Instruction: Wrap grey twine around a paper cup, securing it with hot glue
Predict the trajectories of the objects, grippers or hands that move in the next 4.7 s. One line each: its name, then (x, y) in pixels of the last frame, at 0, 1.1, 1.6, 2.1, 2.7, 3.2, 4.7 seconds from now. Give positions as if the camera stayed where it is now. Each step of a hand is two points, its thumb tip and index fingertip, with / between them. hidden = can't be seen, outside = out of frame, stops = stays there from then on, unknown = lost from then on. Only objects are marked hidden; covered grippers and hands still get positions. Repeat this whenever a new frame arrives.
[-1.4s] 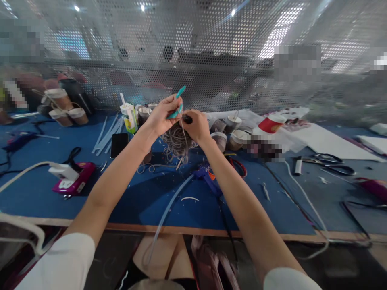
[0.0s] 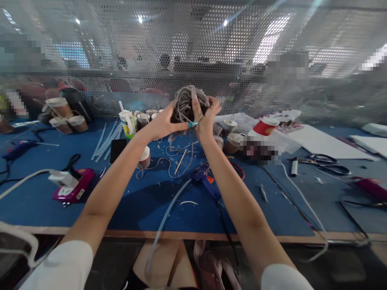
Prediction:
tangled bundle of grey twine: (190, 106) (177, 110) (179, 114) (183, 115) (174, 113) stops
left hand: (190, 125)/(185, 102) (176, 115)/(174, 104) (174, 117)/(173, 107) unknown
right hand: (193, 99)/(200, 97) (179, 117)/(179, 105) (185, 116)/(184, 101) (203, 106)/(206, 93) (193, 113)/(180, 105) (181, 117)/(183, 103) (181, 118)/(179, 100)

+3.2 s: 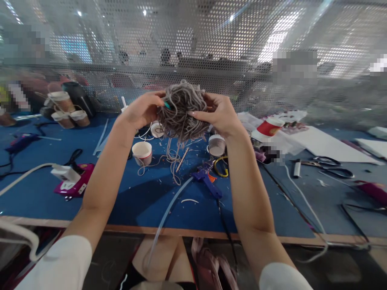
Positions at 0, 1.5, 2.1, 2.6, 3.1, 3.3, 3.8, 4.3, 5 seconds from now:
tangled bundle of grey twine: (184, 110) (181, 110) (186, 107) (190, 107) (185, 106) (185, 109) (185, 120) (185, 123) (184, 133)
left hand: (164, 96)/(168, 98) (175, 113)/(176, 100) (167, 107)/(168, 89) (156, 82)/(158, 81) (181, 112)/(182, 111) (181, 108)/(177, 115) (178, 105)/(178, 108) (173, 97)/(173, 105) (173, 107)/(167, 113)
right hand: (185, 114)/(188, 101) (184, 115)/(184, 97) (201, 107)/(205, 91) (196, 107)/(199, 102) (189, 110)/(191, 102) (188, 112)/(192, 106) (181, 118)/(182, 99) (185, 116)/(183, 107) (184, 122)/(182, 116)

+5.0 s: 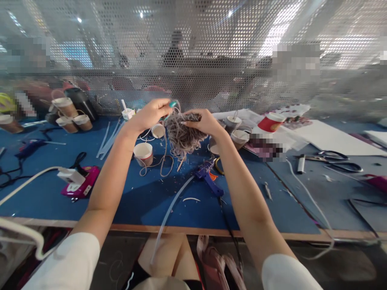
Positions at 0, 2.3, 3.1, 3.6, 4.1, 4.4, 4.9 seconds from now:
tangled bundle of grey twine: (184, 132) (182, 100) (185, 101) (184, 105) (203, 100) (203, 101) (207, 106)
left hand: (171, 107)/(166, 114) (184, 102)/(170, 93) (169, 106)/(155, 83) (166, 107)/(161, 94) (177, 109)/(162, 93) (174, 104)/(170, 92) (181, 121)/(175, 123)
right hand: (183, 122)/(181, 115) (185, 104)/(190, 86) (201, 100)/(205, 79) (201, 98)/(207, 90) (215, 93)/(211, 85) (222, 93)/(225, 88) (224, 99)/(229, 93)

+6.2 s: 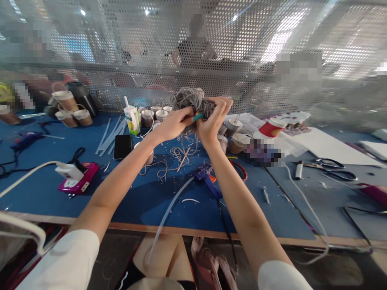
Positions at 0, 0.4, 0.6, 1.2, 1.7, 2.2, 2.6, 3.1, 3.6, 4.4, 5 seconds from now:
tangled bundle of grey twine: (191, 107) (191, 107) (191, 108) (180, 131) (184, 131) (190, 121) (192, 110) (194, 107) (190, 105) (195, 100) (189, 107)
left hand: (195, 119)/(188, 122) (202, 118)/(191, 117) (196, 114)/(192, 118) (176, 103)/(176, 109) (180, 103)/(178, 111) (181, 78)/(188, 103) (184, 134)/(181, 138) (191, 110)/(189, 90) (187, 106)/(184, 90) (191, 102)/(185, 82) (187, 110)/(179, 89)
right hand: (197, 109)/(204, 98) (199, 109)/(205, 97) (199, 110)/(206, 97) (185, 119)/(183, 103) (182, 120)/(184, 111) (187, 117)/(186, 109) (194, 103)/(205, 93) (200, 97)/(206, 87) (191, 110)/(199, 86) (197, 102)/(199, 98) (190, 109)/(200, 113)

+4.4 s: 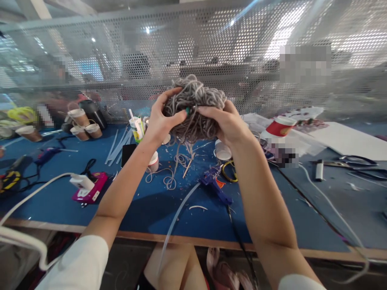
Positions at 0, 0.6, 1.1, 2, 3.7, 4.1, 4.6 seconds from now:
tangled bundle of grey twine: (192, 109) (188, 115) (182, 117) (179, 114) (172, 104) stops
left hand: (188, 111)/(182, 93) (187, 118)/(177, 100) unknown
right hand: (194, 110)/(196, 106) (189, 116)/(199, 120) (187, 119)/(191, 119) (184, 120)/(190, 116) (234, 79)/(230, 70) (184, 107)/(186, 101) (177, 111)/(188, 103)

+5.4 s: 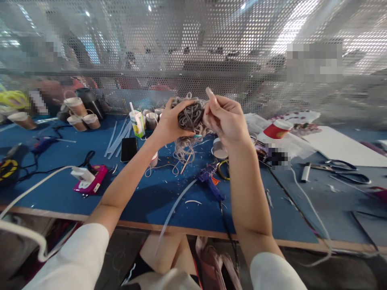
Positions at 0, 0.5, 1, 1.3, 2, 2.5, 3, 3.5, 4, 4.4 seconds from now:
tangled bundle of grey twine: (189, 118) (196, 117) (192, 120) (179, 106) (190, 111) (191, 110) (196, 108) (183, 110) (187, 115) (190, 114)
left hand: (190, 133)/(195, 102) (181, 130)/(179, 116) (170, 121)/(172, 120) (166, 115)/(162, 110) (181, 101)/(190, 90) (168, 93)/(168, 111) (173, 94)/(149, 91) (180, 98)/(174, 112) (187, 105)/(177, 118) (189, 104)/(182, 118)
right hand: (211, 92)/(208, 113) (258, 77)/(241, 102) (314, 82)/(323, 64) (212, 140)/(209, 145) (196, 100)/(195, 107) (217, 94)/(207, 107) (221, 100)/(212, 102) (195, 105)/(191, 107) (192, 104)/(190, 106) (200, 99)/(200, 113)

